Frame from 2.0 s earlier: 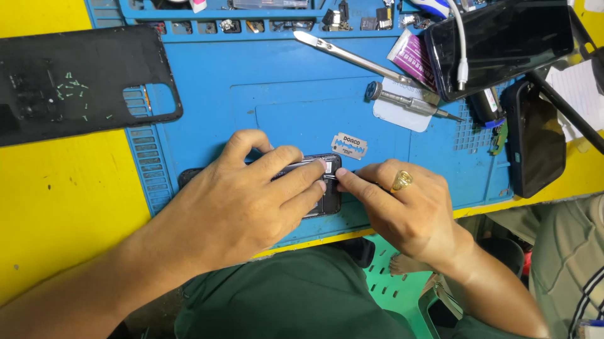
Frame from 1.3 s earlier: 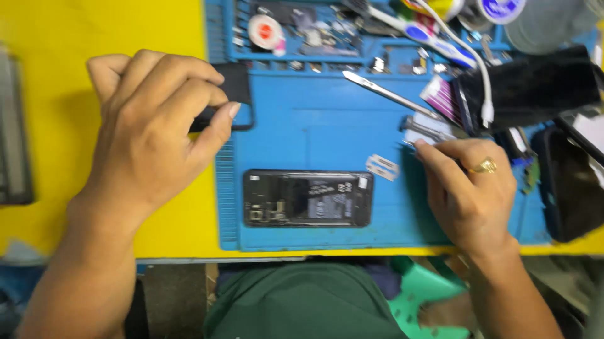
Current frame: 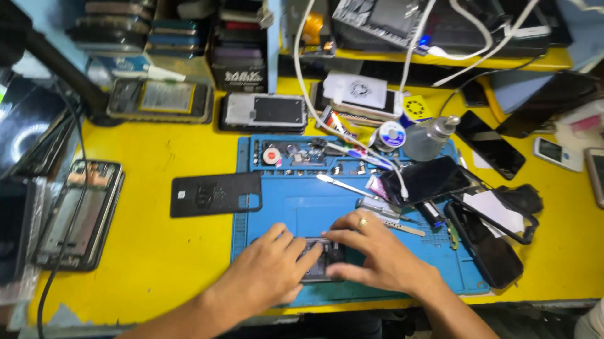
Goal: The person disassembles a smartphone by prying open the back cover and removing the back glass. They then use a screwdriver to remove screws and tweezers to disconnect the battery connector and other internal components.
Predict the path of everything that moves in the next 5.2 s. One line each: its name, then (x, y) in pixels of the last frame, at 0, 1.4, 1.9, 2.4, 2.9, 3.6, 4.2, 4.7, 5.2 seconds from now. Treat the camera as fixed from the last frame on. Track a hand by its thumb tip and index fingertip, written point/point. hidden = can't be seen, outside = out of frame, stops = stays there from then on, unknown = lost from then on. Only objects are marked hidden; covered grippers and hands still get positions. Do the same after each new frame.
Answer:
black smartphone: (311, 261) outside outside outside outside (290, 94) (278, 158) stops
SIM ejector pin on a clip: hidden outside (416, 0) outside outside hidden hidden hidden hidden
left hand: (296, 277)/(316, 246) outside outside outside outside (299, 104)/(287, 102) (278, 173)/(269, 170) (276, 177)/(266, 182) (271, 165)/(263, 166)
right hand: (329, 276)/(321, 237) (393, 18)/(403, 8) (398, 23)/(415, 17) (401, 16)/(420, 0) (412, 2)/outside (321, 151)/(322, 139) (307, 196)/(307, 195) (307, 202)/(309, 201) (296, 205)/(300, 202)

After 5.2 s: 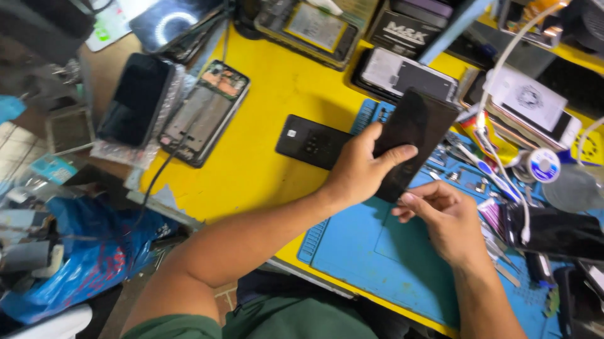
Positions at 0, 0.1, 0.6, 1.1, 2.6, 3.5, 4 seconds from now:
black smartphone: (413, 143) (410, 141) (402, 137) (345, 88) (332, 76) (321, 72) (308, 67)
small SIM tray with pink memory card: hidden hidden (403, 197) (363, 184) (350, 164) hidden hidden
left hand: (410, 147)/(393, 143) (409, 145)/(393, 142) (412, 137)/(400, 133) (343, 67)/(358, 67) (331, 60)/(338, 57) (310, 48)/(320, 42) (292, 39)/(299, 38)
right hand: (404, 197)/(408, 195) (406, 195)/(409, 197) (415, 201)/(420, 202) (374, 188)/(377, 193) (351, 160)/(352, 159) (364, 173)/(360, 186) (351, 163)/(355, 173)

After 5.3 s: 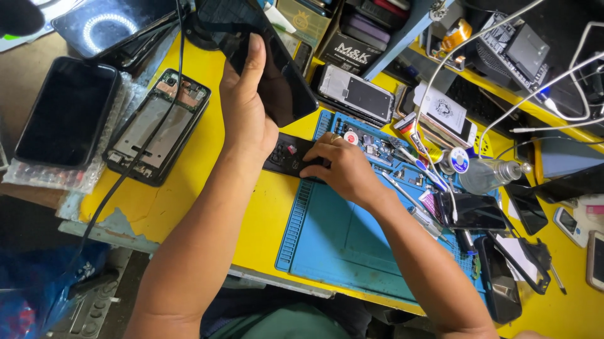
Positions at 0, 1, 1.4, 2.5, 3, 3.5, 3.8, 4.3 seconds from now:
black smartphone: (264, 58) (323, 108) (365, 150) (373, 150) (370, 150) (364, 154) (368, 153) (352, 150)
left hand: (254, 44)/(259, 37) (326, 100)/(321, 106) (381, 148)/(376, 125) (391, 144)/(380, 132) (385, 149)/(372, 135) (377, 154)/(365, 139) (387, 151)/(373, 138) (362, 155)/(344, 156)
right hand: (302, 174)/(304, 159) (359, 179)/(353, 165) (397, 197)/(391, 195) (385, 203)/(380, 194) (381, 198)/(378, 186) (383, 196)/(380, 190) (382, 195)/(379, 191) (384, 202)/(382, 199)

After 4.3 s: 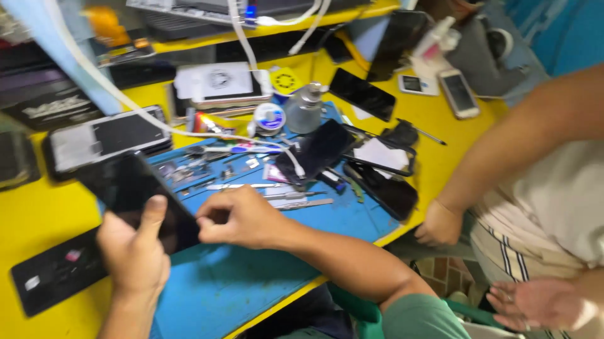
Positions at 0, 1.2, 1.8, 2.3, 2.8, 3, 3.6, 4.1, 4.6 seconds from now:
black smartphone: (143, 201) (185, 209) (197, 216) (188, 208) (192, 223) (193, 227) (192, 224) (160, 197) (224, 184)
left hand: (156, 198)/(144, 211) (201, 209)/(195, 189) (213, 217)/(204, 208) (216, 237)/(163, 187) (204, 244)/(179, 194) (204, 250)/(184, 198) (206, 246)/(181, 202) (126, 192)/(124, 178) (218, 217)/(220, 224)
right hand: (206, 229)/(202, 227) (218, 212)/(195, 162) (226, 187)/(215, 165) (226, 195)/(217, 182) (235, 220)/(205, 186) (234, 228)/(193, 193) (234, 223)/(200, 191) (207, 209)/(213, 198) (228, 159)/(223, 140)

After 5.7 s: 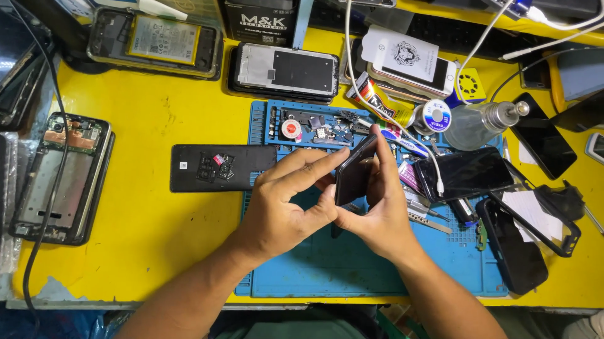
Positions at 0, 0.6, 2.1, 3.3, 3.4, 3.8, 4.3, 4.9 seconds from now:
black smartphone: (354, 177) (354, 177) (340, 190) (324, 215) (324, 217) (325, 218) (322, 223) (315, 226)
left hand: (331, 185)/(344, 151) (329, 179)/(343, 154) (300, 195)/(314, 178) (285, 226)/(328, 190) (287, 224)/(325, 197) (287, 230)/(308, 221) (285, 227)/(331, 199) (296, 214)/(330, 204)
right hand: (325, 203)/(378, 127) (325, 203)/(380, 128) (311, 218)/(363, 140) (308, 233)/(340, 171) (307, 233)/(338, 174) (308, 234)/(335, 177) (305, 233)/(340, 187) (305, 236)/(330, 186)

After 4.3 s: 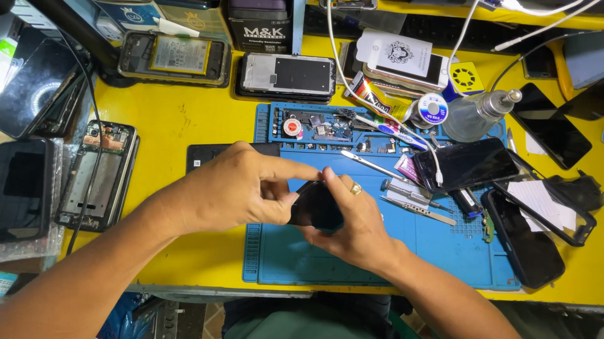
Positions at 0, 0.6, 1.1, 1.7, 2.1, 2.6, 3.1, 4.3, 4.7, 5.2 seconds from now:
black smartphone: (315, 205) (310, 209) (304, 220) (295, 235) (290, 234) (287, 232) (285, 236) (335, 193) stops
left hand: (278, 206)/(320, 181) (288, 195)/(320, 185) (278, 212)/(246, 208) (239, 236)/(232, 246) (208, 244)/(229, 231) (227, 240)/(223, 236) (231, 237)/(222, 243) (293, 211)/(313, 203) (300, 208)/(319, 201) (306, 204)/(318, 200)
right hand: (305, 220)/(330, 171) (306, 225)/(323, 172) (298, 230)/(309, 193) (287, 234)/(287, 210) (285, 234)/(274, 216) (285, 233)/(270, 219) (289, 255)/(277, 208) (389, 163)/(366, 169) stops

